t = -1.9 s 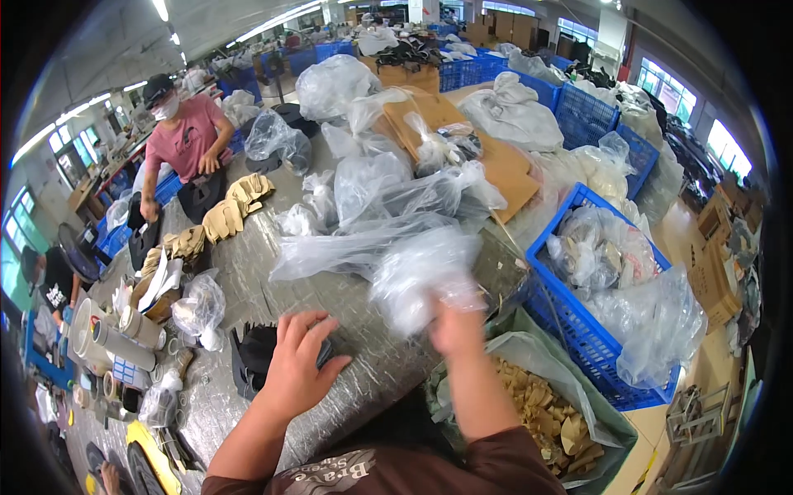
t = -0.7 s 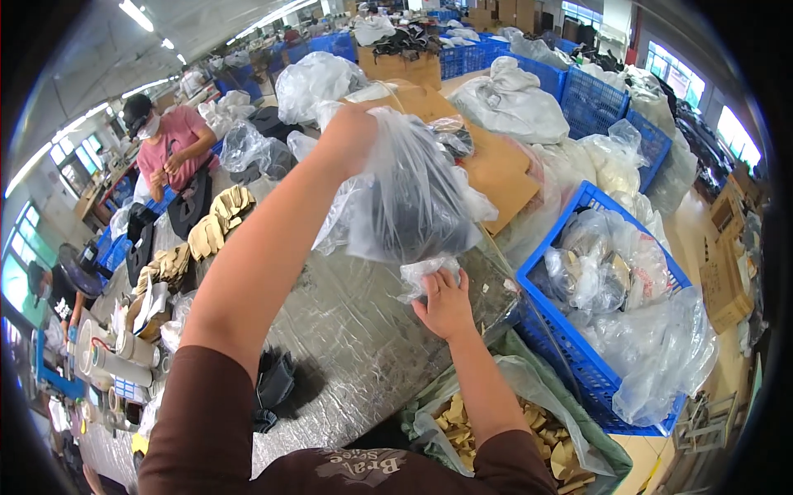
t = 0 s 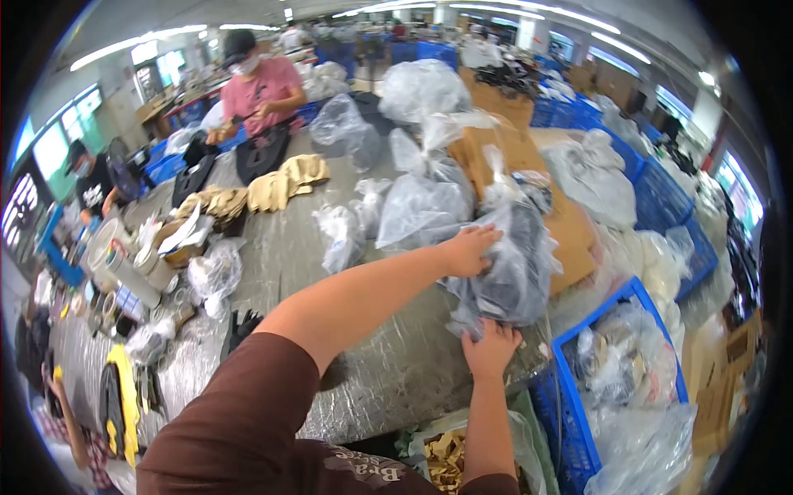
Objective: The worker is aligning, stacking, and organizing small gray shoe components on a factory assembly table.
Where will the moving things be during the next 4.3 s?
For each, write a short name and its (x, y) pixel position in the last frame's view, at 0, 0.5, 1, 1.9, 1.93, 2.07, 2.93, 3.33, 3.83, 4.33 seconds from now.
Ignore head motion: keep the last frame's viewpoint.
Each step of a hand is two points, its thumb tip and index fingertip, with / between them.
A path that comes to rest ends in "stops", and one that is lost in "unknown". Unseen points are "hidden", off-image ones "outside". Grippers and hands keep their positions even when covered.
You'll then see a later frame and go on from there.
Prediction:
small crumpled clear plastic bag: (468, 322) (484, 320) (485, 330) stops
stack of dark shoe panels: hidden (304, 358) (289, 328) (308, 357) (307, 358) (311, 358) (283, 392) (290, 361) (298, 356) (262, 388)
stack of dark shoe panels: (245, 330) (245, 330) (261, 349) (298, 275) stops
thin stack of dark shoe panels: hidden (238, 357) (258, 334) (279, 271) stops
rubber band: hidden hidden (303, 346) (324, 357) (322, 357) (314, 356) (293, 388) (268, 363) hidden hidden
left hand: (482, 264)/(498, 234) (230, 333)/(227, 303) (282, 376)/(244, 327) (302, 375)/(287, 330) (301, 369)/(289, 338) (301, 358)/(297, 355) (262, 355)/(264, 362) (249, 352)/(247, 357) (254, 370)/(252, 371) (200, 349)/(202, 348)
right hand: (468, 333)/(483, 321) (487, 330)/(499, 318) (314, 351)/(304, 319) (334, 392)/(331, 325) (330, 392)/(331, 327) (318, 392)/(332, 336) (315, 420)/(283, 368) (315, 399)/(310, 339) (307, 380)/(326, 331) (294, 418)/(272, 357)

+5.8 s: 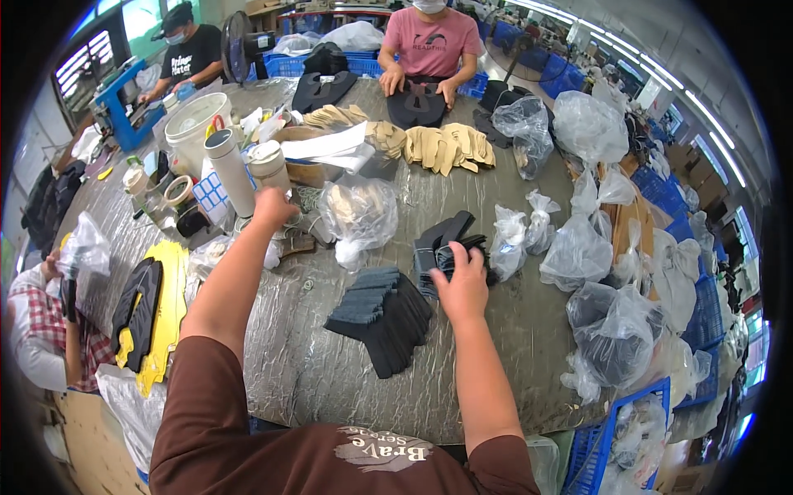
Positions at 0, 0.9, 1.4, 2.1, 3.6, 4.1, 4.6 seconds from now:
stack of dark shoe panels: (463, 259) (482, 403) (473, 397) (469, 402) (313, 375) (297, 374) (320, 365)
rubber band: hidden (464, 403) (473, 370) (454, 380) hidden hidden hidden
left hand: (294, 213)/(282, 205) (440, 405)/(495, 381) (459, 384)/(460, 366) (452, 374)/(442, 376) (328, 327)/(332, 325) (317, 299)/(324, 295) (290, 337)/(298, 329)
right hand: (440, 270)/(463, 244) (469, 428)/(500, 361) (451, 413)/(489, 365) (444, 411)/(476, 375) (345, 391)/(342, 340) (348, 387)/(349, 338) (367, 369)/(376, 310)

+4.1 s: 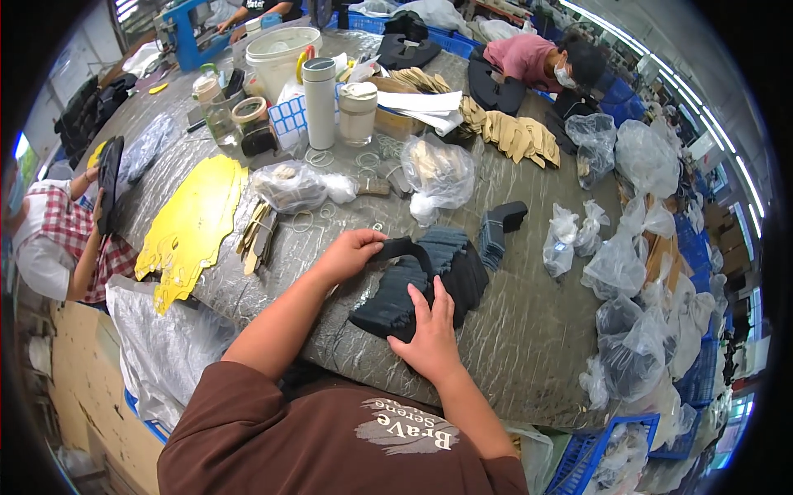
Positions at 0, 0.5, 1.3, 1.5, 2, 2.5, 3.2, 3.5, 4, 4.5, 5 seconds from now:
stack of dark shoe panels: (389, 306) (412, 302) (502, 291) (502, 291) (502, 291) (502, 291) (502, 291) (502, 291) (502, 291) (502, 291) (483, 268)
thin stack of dark shoe panels: (498, 229) (498, 229) (512, 217) (552, 240) (483, 324) (441, 341) (446, 339) (454, 381) (395, 330) (432, 316) (458, 301)
rubber band: hidden hidden (508, 222) (552, 239) hidden hidden (437, 319) hidden hidden hidden hidden
left hand: (379, 245)/(385, 244) (354, 274)/(365, 268) (413, 307)/(441, 288) (435, 299)/(461, 273) (477, 327)/(483, 273) (436, 363)/(461, 316) (422, 316)/(416, 321) (386, 315)/(379, 318) (419, 274)/(430, 246) (433, 290)/(434, 277) (453, 328)/(452, 272)
right hand: (393, 340)/(410, 289) (413, 326)/(439, 269) (499, 237)/(515, 228) (539, 253)/(554, 246) (436, 343)/(474, 331) (431, 355)/(464, 312) (453, 362)/(464, 330) (467, 405)/(478, 362) (400, 359)/(424, 323) (443, 337)/(472, 306) (442, 327)/(492, 284)

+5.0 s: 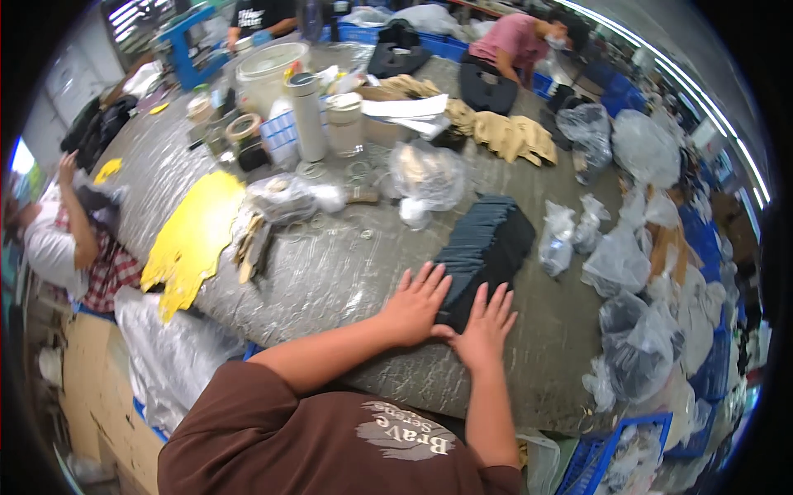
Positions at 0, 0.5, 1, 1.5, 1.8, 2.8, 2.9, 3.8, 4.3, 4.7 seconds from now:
thin stack of dark shoe panels: (454, 304) (427, 332) stops
small bundle of gray strips: (362, 196) (362, 196) (363, 194) (351, 196) (346, 234) (384, 319) (382, 321) (361, 242) (352, 205) (352, 205)
banded bundle of gray and tan strips: (252, 246) (252, 246) (252, 246) (252, 246) (252, 246) (252, 246) (252, 246) (252, 246) (259, 237) (339, 284)
left hand: (448, 333)/(445, 275) (352, 270)/(350, 257) (354, 204)/(357, 191) (349, 206)/(358, 193) (349, 249)/(357, 225) (370, 329)/(366, 309) (368, 330)/(364, 310) (345, 198)/(325, 176) (265, 260)/(244, 233) (313, 302)/(326, 269)
right hand: (437, 332)/(487, 287) (419, 360)/(459, 308) (427, 345)/(457, 314) (434, 338)/(456, 315) (446, 340)/(462, 320) (440, 371)/(447, 354) (439, 371)/(446, 354) (457, 366)/(465, 355) (467, 369)/(473, 360) (369, 314)/(373, 294)

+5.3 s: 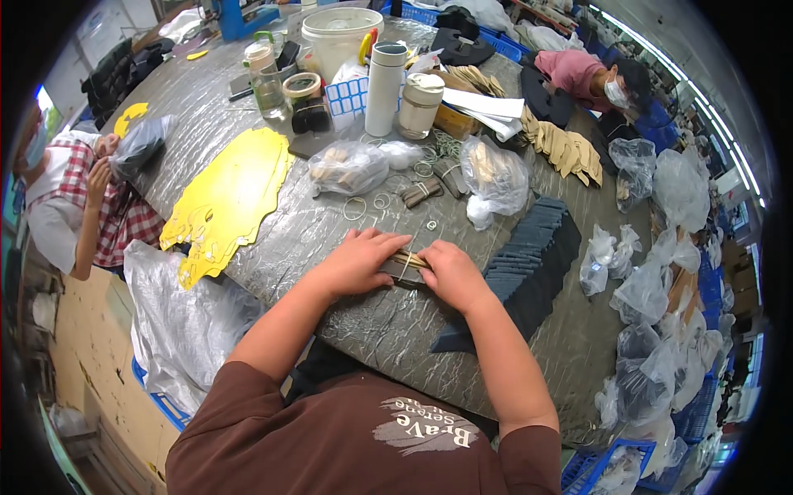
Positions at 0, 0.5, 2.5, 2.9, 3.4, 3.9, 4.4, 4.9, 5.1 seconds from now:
thin stack of dark shoe panels: (461, 335) (461, 335) (461, 335) (479, 329) (477, 346) stops
banded bundle of gray and tan strips: (406, 267) (415, 263) (390, 229) stops
gray adhesive strip: hidden hidden (387, 295) (384, 302) (445, 360) (450, 382) (451, 384) (460, 382) (447, 382)
left hand: (386, 287)/(406, 246) (397, 278)/(413, 245) (377, 297)/(377, 270) (390, 265)/(398, 253) (435, 365)/(462, 331) (438, 430)/(462, 353) (450, 418)/(476, 361) (445, 426)/(477, 361) (453, 402)/(474, 366)
right hand: (422, 273)/(420, 262) (425, 266)/(428, 259) (393, 312)/(394, 291) (443, 332)/(468, 298) (447, 366)/(454, 356) (436, 388)/(434, 384) stops

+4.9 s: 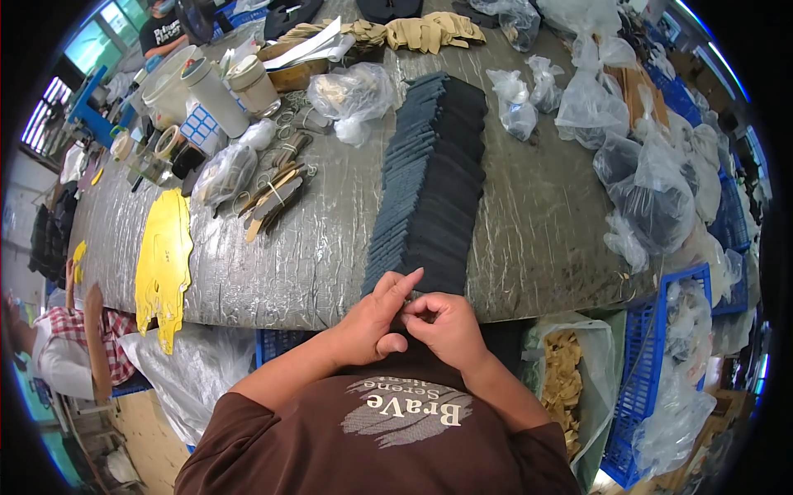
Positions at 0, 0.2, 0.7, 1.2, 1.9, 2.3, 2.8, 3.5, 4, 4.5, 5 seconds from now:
gray adhesive strip: (411, 301) (401, 308) (413, 306) (404, 285) (422, 297) (421, 297) (423, 298) (387, 267) (327, 245) (319, 258) (324, 261)
single black shoe panel: hidden hidden hidden (412, 297) (412, 297) (412, 297) (412, 297) (372, 291) (304, 260) (311, 264) (320, 269)
left hand: (405, 357)/(417, 269) (407, 327)/(419, 276) (403, 318)/(404, 308) (376, 286)/(374, 285) (399, 288)/(397, 286) (398, 288)/(397, 288) (399, 291)/(398, 288) (355, 273)/(351, 269) (294, 249)/(283, 235) (300, 260)/(294, 253) (299, 261)/(293, 263)
right hand: (405, 318)/(403, 316) (403, 318)/(402, 318) (435, 296)/(435, 296) (447, 326)/(447, 314) (444, 326)/(441, 313) (443, 327)/(442, 313) (445, 326)/(443, 316) (454, 325)/(458, 307) (458, 316)/(460, 303) (346, 292)/(335, 273) (346, 299)/(335, 275)

